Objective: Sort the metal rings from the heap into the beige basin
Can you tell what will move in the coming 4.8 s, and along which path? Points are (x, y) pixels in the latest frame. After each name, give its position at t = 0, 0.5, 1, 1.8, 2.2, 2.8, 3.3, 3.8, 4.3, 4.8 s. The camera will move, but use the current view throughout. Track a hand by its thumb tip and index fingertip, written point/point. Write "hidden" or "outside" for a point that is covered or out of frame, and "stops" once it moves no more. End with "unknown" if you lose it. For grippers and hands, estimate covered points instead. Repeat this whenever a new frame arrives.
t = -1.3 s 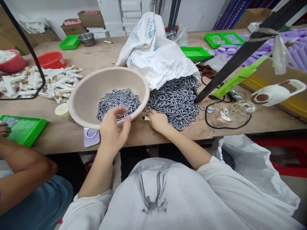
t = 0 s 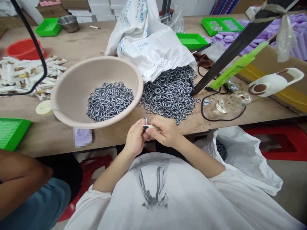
small white-handled knife: (149, 127) (147, 126) (156, 119) (151, 125) (150, 130) (153, 122) (147, 112) (152, 121) (147, 130) (149, 108)
bunch of metal rings: (146, 122) (144, 122) (147, 127) (146, 128) (145, 126) (145, 129) (137, 131) (145, 128) (143, 127) (142, 132)
left hand: (148, 119)/(145, 130) (147, 122)/(142, 129) (150, 123)/(147, 133) (150, 125)/(147, 135) (149, 124)/(144, 134) (149, 127)/(147, 136) (139, 130)/(140, 124) (148, 123)/(147, 132) (145, 121)/(142, 133) (145, 128)/(146, 128)
right hand: (147, 129)/(153, 132) (143, 128)/(151, 132) (151, 120)/(152, 119) (148, 125)/(158, 132) (145, 133)/(157, 136) (149, 123)/(151, 123) (150, 111)/(150, 111) (143, 125)/(144, 123) (143, 132)/(151, 135) (149, 110)/(151, 107)

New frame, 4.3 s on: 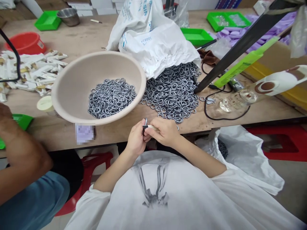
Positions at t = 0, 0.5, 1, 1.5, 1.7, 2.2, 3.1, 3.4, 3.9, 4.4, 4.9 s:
small white-handled knife: (149, 127) (151, 106) (155, 119) (157, 120) (151, 128) (153, 112) (154, 115) (160, 114) (154, 114) (151, 104) (156, 116)
bunch of metal rings: (145, 124) (145, 130) (147, 130) (146, 127) (146, 125) (146, 131) (144, 125) (151, 125) (154, 133) (138, 130) (148, 127)
left hand: (148, 118)/(144, 130) (147, 126)/(148, 126) (151, 119)/(151, 129) (148, 118)/(146, 129) (147, 118)/(145, 128) (149, 125)/(147, 134) (149, 122)/(147, 124) (153, 120)/(149, 130) (155, 126)/(150, 137) (141, 121)/(142, 121) (149, 118)/(153, 127)
right hand: (146, 130)/(153, 132) (151, 107)/(153, 105) (147, 124)/(150, 126) (149, 122)/(152, 122) (147, 131)/(153, 132) (149, 111)/(152, 111) (149, 118)/(151, 122) (151, 117)/(152, 121) (153, 116)/(159, 124) (155, 105)/(155, 105) (149, 117)/(149, 121)

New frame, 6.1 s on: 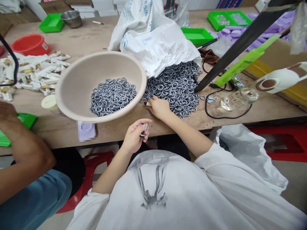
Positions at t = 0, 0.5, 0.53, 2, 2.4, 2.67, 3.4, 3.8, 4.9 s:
small white-handled knife: (148, 105) (153, 114) (153, 114) (155, 109) (164, 104) (134, 82) (160, 92) (156, 101) (158, 112)
bunch of metal rings: (144, 130) (147, 128) (147, 128) (149, 134) (118, 97) (123, 97) hidden hidden hidden
left hand: (147, 124)/(148, 123) (148, 114)/(149, 122) (149, 114)/(150, 122) (153, 119)/(148, 128) (118, 77)/(115, 87) (127, 74)/(125, 87) (118, 88)/(118, 87) (147, 110)/(149, 118) (156, 113)/(153, 123)
right hand: (148, 106)/(149, 103) (147, 113)/(148, 118) (148, 113)/(148, 118) (153, 111)/(159, 120) (156, 105)/(156, 109) (122, 83)/(122, 76) (156, 91)/(158, 94) (153, 103)/(153, 103) (151, 116)/(151, 115)

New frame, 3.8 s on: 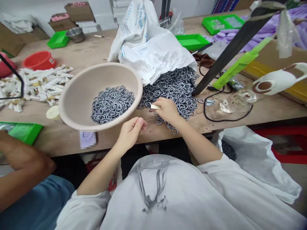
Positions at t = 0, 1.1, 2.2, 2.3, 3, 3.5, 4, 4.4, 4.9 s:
small white-handled knife: (154, 107) (154, 118) (147, 124) (155, 110) (150, 116) (149, 124) (147, 130) (155, 112) (148, 107)
bunch of metal rings: hidden (149, 126) (143, 127) (147, 134) (141, 127) (142, 127) (144, 127) (148, 135) (140, 136)
left hand: (143, 117)/(146, 124) (152, 120)/(150, 129) (146, 122)/(143, 134) (147, 126)/(144, 137) (142, 126)/(143, 124) (147, 123)/(146, 133) (147, 125)/(141, 134) (149, 129)/(145, 139) (143, 130)/(146, 132)
right hand: (151, 108)/(151, 108) (147, 123)/(147, 121) (146, 121)/(155, 127) (148, 115)/(155, 122) (146, 120)/(149, 120) (142, 125)/(147, 125) (143, 132)/(153, 136) (150, 117)/(159, 125) (148, 109)/(149, 107)

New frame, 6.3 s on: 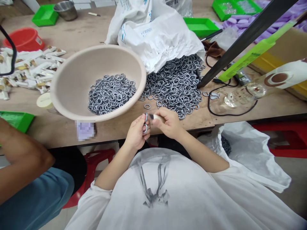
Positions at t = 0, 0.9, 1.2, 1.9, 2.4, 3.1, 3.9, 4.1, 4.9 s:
small white-handled knife: (155, 117) (146, 106) (147, 106) (155, 115) (159, 108) (154, 123) (160, 101) (157, 102) (159, 117)
bunch of metal rings: (145, 124) (135, 126) (136, 122) (149, 120) (151, 122) (149, 124) hidden hidden hidden
left hand: (149, 113)/(147, 123) (137, 119)/(139, 119) (133, 117)/(136, 119) (150, 113)/(149, 122) (151, 112)/(149, 124) (153, 118)/(149, 131) (122, 87)/(119, 86) (118, 90)/(115, 86) (150, 112)/(153, 120)
right hand: (150, 118)/(153, 120) (147, 109)/(147, 105) (151, 107)/(150, 105) (150, 115)/(149, 117) (153, 112)/(153, 116) (151, 122)/(162, 126) (156, 103)/(159, 102) (159, 103)/(160, 103) (152, 118)/(152, 118)

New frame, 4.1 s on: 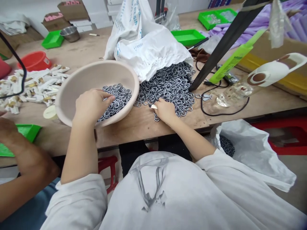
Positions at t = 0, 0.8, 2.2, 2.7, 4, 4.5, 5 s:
small white-handled knife: (153, 107) (152, 120) (155, 117) (155, 121) (145, 121) (146, 118) (151, 122)
bunch of metal rings: hidden (143, 119) (142, 125) (148, 122) hidden (140, 122) (144, 128)
left hand: (115, 98)/(112, 95) (144, 116)/(148, 123) (143, 121)/(144, 120) (147, 120)/(146, 127) unknown
right hand: (155, 107)/(156, 107) (146, 122)/(146, 122) (156, 117)/(157, 117) (145, 126)/(149, 122) (144, 122)/(144, 120) (141, 123)/(142, 122) (144, 123)/(145, 122)

